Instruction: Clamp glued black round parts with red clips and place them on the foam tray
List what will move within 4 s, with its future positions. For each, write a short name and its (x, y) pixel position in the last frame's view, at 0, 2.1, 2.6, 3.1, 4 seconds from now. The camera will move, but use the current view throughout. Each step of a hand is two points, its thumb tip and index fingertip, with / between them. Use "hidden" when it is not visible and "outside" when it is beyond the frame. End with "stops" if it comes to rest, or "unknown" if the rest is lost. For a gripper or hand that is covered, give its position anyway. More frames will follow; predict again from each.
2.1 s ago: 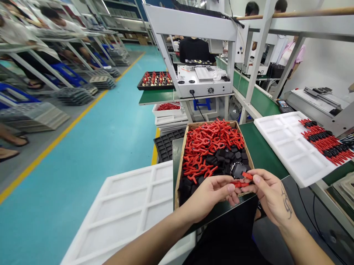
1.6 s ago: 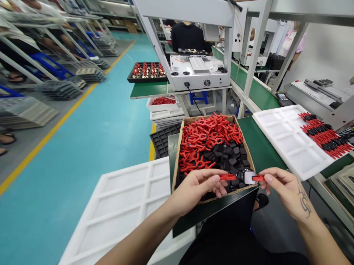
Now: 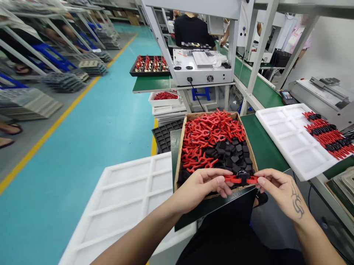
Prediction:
black round part: (243, 178) (309, 127) hidden hidden hidden
right hand: (257, 178)/(254, 177) (307, 123)/(311, 121) (317, 118)/(321, 116) (345, 219)/(336, 215) outside

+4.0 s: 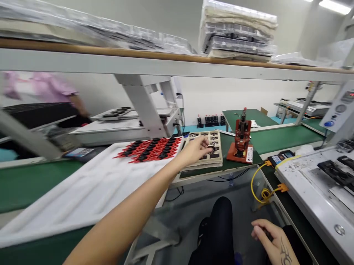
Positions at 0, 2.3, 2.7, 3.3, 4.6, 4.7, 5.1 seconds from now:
black round part: (210, 149) hidden hidden outside outside outside hidden
left hand: (213, 150)/(211, 149) outside outside outside outside outside outside
right hand: (256, 226)/(251, 226) outside unknown

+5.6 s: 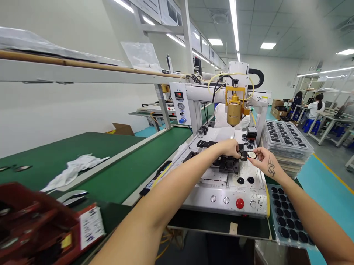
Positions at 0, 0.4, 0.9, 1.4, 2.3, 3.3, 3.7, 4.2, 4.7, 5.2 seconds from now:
black round part: (252, 155) (259, 152) (240, 152) (232, 147) (232, 147) (232, 147) (232, 147) hidden hidden hidden
black round part: (240, 152) (239, 153) (227, 142) (201, 165) (187, 225) outside outside outside outside outside
black glass disc: (251, 180) (251, 180) (251, 180) (251, 180) (254, 184) (186, 257) (178, 262) outside outside outside
left hand: (240, 157)/(237, 154) (243, 154)/(241, 151) (229, 148)/(227, 142) (203, 172)/(204, 162) (187, 233)/(192, 213) outside/(159, 263) outside outside outside outside
right hand: (249, 158)/(254, 154) (257, 154)/(260, 151) (237, 156)/(239, 152) (236, 154)/(238, 155) (251, 186)/(253, 188) (178, 257)/(178, 250) (170, 262)/(179, 259) outside outside outside

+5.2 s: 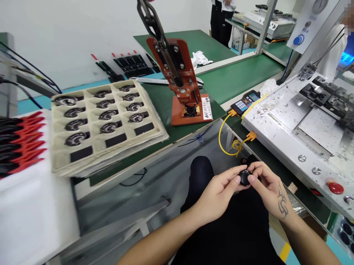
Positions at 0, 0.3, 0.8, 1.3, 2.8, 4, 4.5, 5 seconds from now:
black glass disc: (246, 177) (244, 174) (242, 171) (243, 171) outside hidden hidden hidden
left hand: (243, 177)/(249, 166) (245, 181)/(250, 168) (240, 178)/(243, 157) (242, 179)/(242, 173) unknown
right hand: (249, 176)/(252, 183) (249, 177)/(252, 184) (246, 176)/(242, 173) (246, 175)/(245, 172) unknown

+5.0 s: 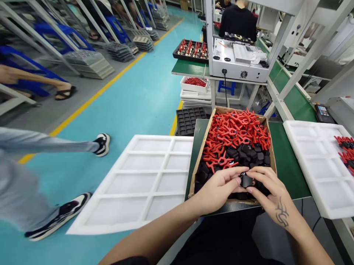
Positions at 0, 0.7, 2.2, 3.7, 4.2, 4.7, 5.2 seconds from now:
black round part: (247, 180) (246, 182) (243, 176) (250, 190) (289, 184) (294, 190) (275, 168)
black square pad: (247, 181) (248, 184) hidden hidden (289, 185) (296, 192) (276, 169)
red clip: hidden hidden (262, 178) (261, 197) (299, 194) (305, 202) (283, 180)
red clip: hidden hidden (266, 154) (266, 154) (268, 154) (272, 156) (267, 189)
left hand: (248, 181)/(251, 169) (252, 189)/(251, 174) (249, 180)/(248, 169) (255, 199)/(259, 187) (269, 162)/(264, 160) (262, 162)/(262, 164) (263, 204)/(258, 198)
right hand: (250, 187)/(245, 176) (257, 179)/(253, 167) (271, 182)/(276, 174) (260, 202)/(258, 194) (307, 200)/(298, 193) (314, 206)/(304, 199) (294, 182)/(281, 175)

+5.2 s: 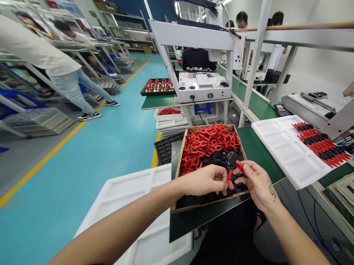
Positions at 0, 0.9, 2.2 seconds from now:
black round part: (232, 159) (231, 160) (237, 181)
black square pad: (233, 160) (232, 161) (238, 183)
red clip: (240, 166) (238, 166) (245, 186)
left hand: (228, 190)/(225, 187) (230, 193)/(235, 185) (223, 175)/(227, 177)
right hand: (245, 164)/(240, 164) (241, 165)/(239, 166) (248, 184)/(247, 185)

